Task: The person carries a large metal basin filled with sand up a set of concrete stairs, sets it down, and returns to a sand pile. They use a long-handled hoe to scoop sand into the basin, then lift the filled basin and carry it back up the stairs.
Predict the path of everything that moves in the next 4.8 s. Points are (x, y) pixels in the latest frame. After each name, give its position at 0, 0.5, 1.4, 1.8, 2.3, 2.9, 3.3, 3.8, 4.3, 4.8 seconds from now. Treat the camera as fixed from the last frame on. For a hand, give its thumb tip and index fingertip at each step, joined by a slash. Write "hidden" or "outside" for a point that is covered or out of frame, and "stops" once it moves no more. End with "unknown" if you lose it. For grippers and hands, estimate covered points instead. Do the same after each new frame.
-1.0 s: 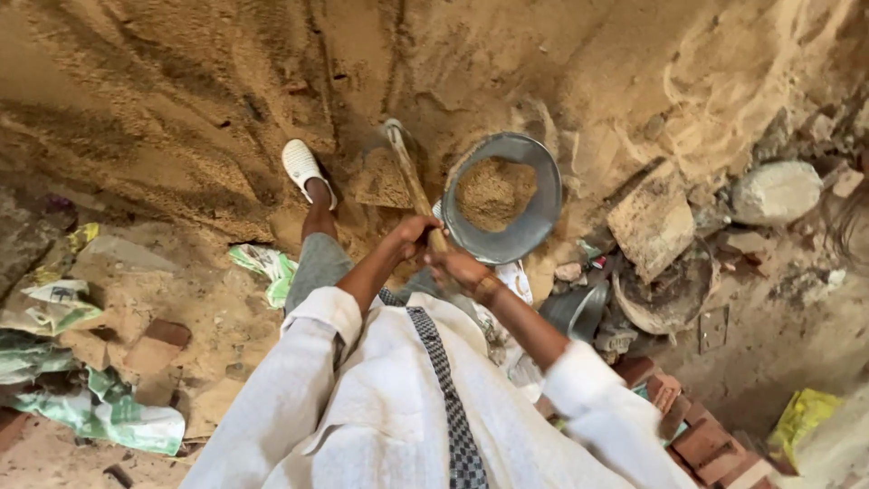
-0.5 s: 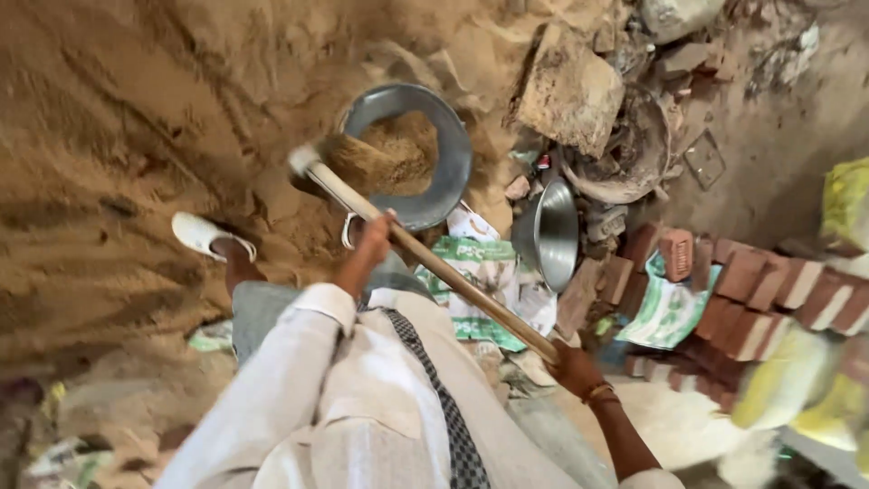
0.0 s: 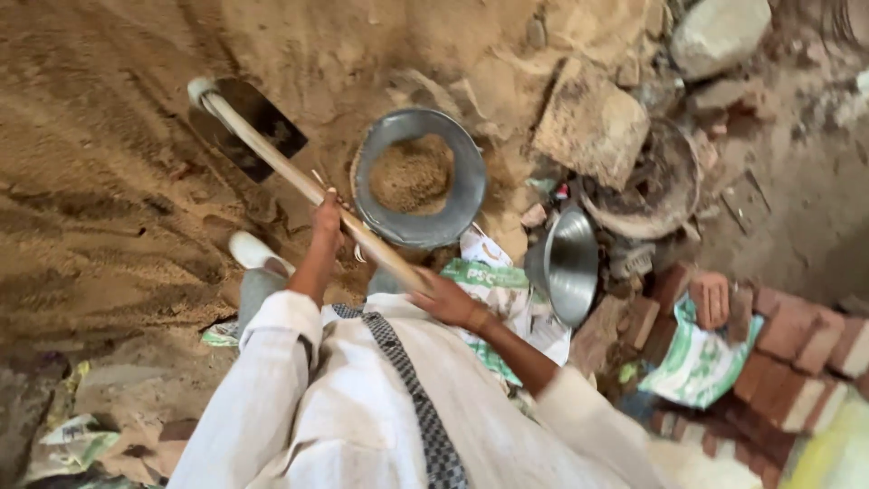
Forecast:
long-handled hoe: (301, 182) (210, 193) (214, 234) (220, 224) stops
large metal basin of sand: (418, 178) (418, 178) (418, 178) (418, 178) (418, 178) (418, 178) (418, 178) (411, 161) (422, 174) (404, 203)
left hand: (333, 187)/(337, 194) (243, 247)/(234, 251) (250, 250)/(226, 246) (266, 271)/(225, 286) (387, 294)/(382, 298) (386, 246)/(380, 245) (384, 245)/(383, 247) (401, 216)/(391, 227) (381, 242)/(379, 246) (324, 296)/(337, 300)
right hand: (406, 297)/(408, 270) (412, 237)/(412, 219) (544, 269)/(547, 264) (550, 206)/(549, 199) (534, 158)/(532, 153) (505, 156)/(503, 152) (469, 104)/(470, 103) (431, 90)/(426, 79) (477, 87)/(465, 81) (444, 58)/(454, 59)

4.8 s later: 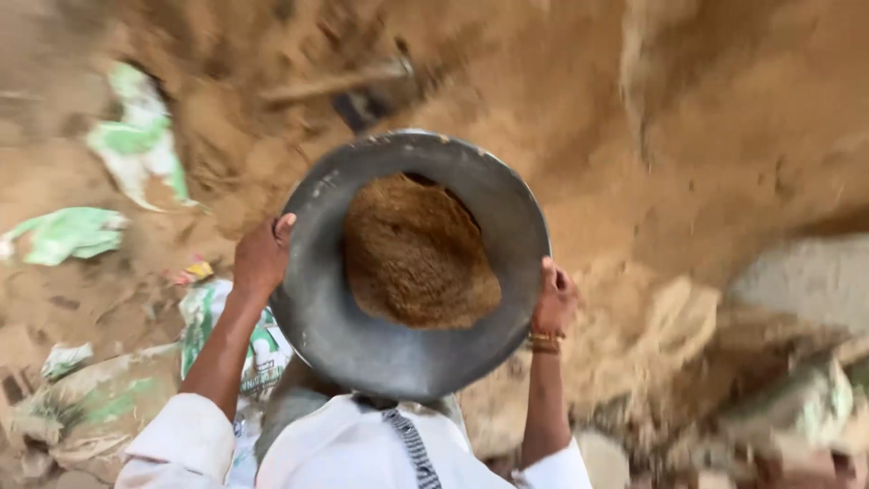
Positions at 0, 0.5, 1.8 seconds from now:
large metal basin of sand: (410, 265) (309, 257) (254, 133)
left hand: (284, 210)/(276, 225) (153, 261)/(148, 282) (71, 70)/(38, 56)
right hand: (548, 261)/(544, 268) (488, 191)/(492, 215) outside

